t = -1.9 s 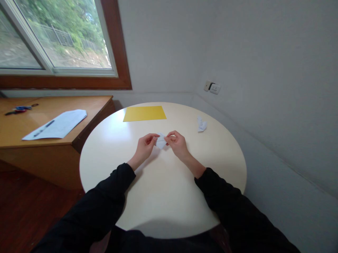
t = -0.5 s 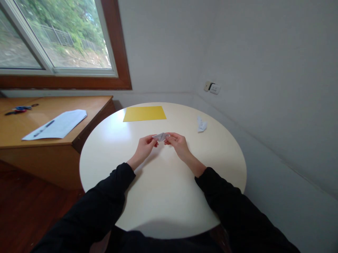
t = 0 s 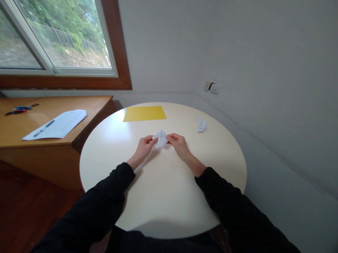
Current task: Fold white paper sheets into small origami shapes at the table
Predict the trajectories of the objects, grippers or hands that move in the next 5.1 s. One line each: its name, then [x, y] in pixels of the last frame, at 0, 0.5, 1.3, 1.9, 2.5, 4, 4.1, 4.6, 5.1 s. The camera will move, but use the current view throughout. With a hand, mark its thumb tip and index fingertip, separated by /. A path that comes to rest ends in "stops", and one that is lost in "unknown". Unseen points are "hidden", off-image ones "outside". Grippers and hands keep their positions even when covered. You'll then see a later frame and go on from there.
white origami paper boat: [161, 138] [161, 140] [161, 142] [160, 142] [161, 138] [160, 141] [160, 141] [161, 142] [160, 146]
right hand: [166, 136]/[165, 139] [163, 139]/[164, 137] [166, 140]/[163, 138] [162, 143]/[162, 140] [162, 141]/[163, 140] [161, 143]/[163, 145] [161, 142]/[161, 143] [160, 143]/[161, 142] [160, 148]/[159, 144]

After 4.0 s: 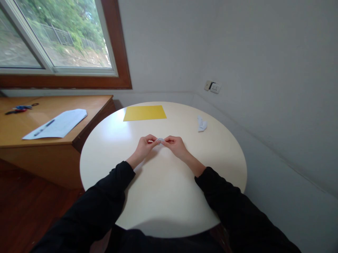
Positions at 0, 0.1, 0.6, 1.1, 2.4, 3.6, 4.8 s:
white origami paper boat: [161, 141] [161, 141] [161, 141] [160, 145] [160, 148] [161, 143] [162, 141]
left hand: [162, 141]/[159, 143] [161, 141]/[159, 143] [160, 141]/[159, 139] [157, 142]/[157, 142] [158, 142]/[157, 143] [154, 138]/[153, 139] [150, 139]/[149, 140]
right hand: [161, 142]/[163, 144] [161, 142]/[161, 143] [161, 143]/[161, 142] [160, 147]/[159, 144] [162, 142]/[162, 144] [169, 136]/[168, 137] [174, 136]/[174, 138]

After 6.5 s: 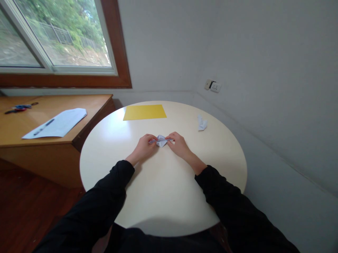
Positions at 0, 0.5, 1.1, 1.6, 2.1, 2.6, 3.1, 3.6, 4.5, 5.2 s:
white origami paper boat: [161, 141] [161, 142] [160, 143] [160, 143] [161, 143] [161, 143] [161, 141] [163, 137] [189, 118] [190, 120]
left hand: [154, 142]/[158, 141] [155, 143]/[157, 140] [154, 145]/[157, 138] [154, 145]/[157, 138] [155, 145]/[158, 143] [155, 145]/[158, 142] [151, 140]/[155, 137] [144, 133]/[147, 131] [150, 139]/[154, 137] [151, 136]/[151, 137]
right hand: [169, 141]/[164, 140] [165, 141]/[161, 139] [167, 144]/[161, 141] [167, 146]/[161, 138] [167, 146]/[160, 141] [167, 146]/[160, 140] [170, 135]/[166, 131] [172, 139]/[170, 139] [193, 120]/[192, 121] [200, 117]/[200, 117]

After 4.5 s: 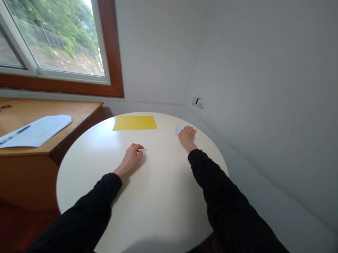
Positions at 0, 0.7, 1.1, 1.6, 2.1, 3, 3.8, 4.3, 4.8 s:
left hand: [140, 152]/[144, 150] [141, 149]/[141, 149] [133, 145]/[132, 146] [130, 153]/[129, 151] unknown
right hand: [182, 133]/[181, 134] [188, 130]/[188, 130] [212, 126]/[212, 128] [182, 139]/[182, 141] [163, 179]/[158, 163] [163, 177]/[158, 163] [188, 83]/[189, 87] [247, 48]/[237, 48] [196, 111]/[196, 112]

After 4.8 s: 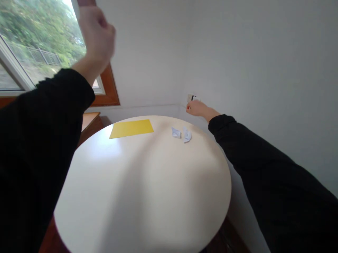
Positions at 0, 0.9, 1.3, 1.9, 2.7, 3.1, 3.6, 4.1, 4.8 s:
white origami paper boat: [176, 133] [171, 133] [168, 132] [136, 146] [140, 158] [141, 159] [135, 154] [138, 154] [140, 153]
left hand: [134, 82]/[135, 80] [138, 155]/[132, 160] [138, 155]/[134, 161] [133, 147]/[136, 149] [137, 151]/[139, 156] [136, 151]/[142, 158] [136, 152]/[141, 152] [137, 153]/[140, 152] [138, 153]/[138, 157]
right hand: [186, 111]/[187, 111] [171, 136]/[168, 134] [169, 136]/[167, 137] [137, 159]/[130, 155] [142, 155]/[137, 152] [141, 156]/[136, 153] [135, 168]/[131, 156] [142, 155]/[141, 152] [143, 156]/[142, 157]

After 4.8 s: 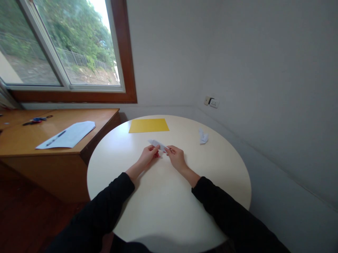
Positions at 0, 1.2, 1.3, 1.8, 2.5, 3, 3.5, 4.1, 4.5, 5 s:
left hand: [161, 145]/[160, 150] [164, 149]/[163, 151] [164, 150]/[163, 151] [163, 149]/[163, 148] [163, 147]/[162, 145] stops

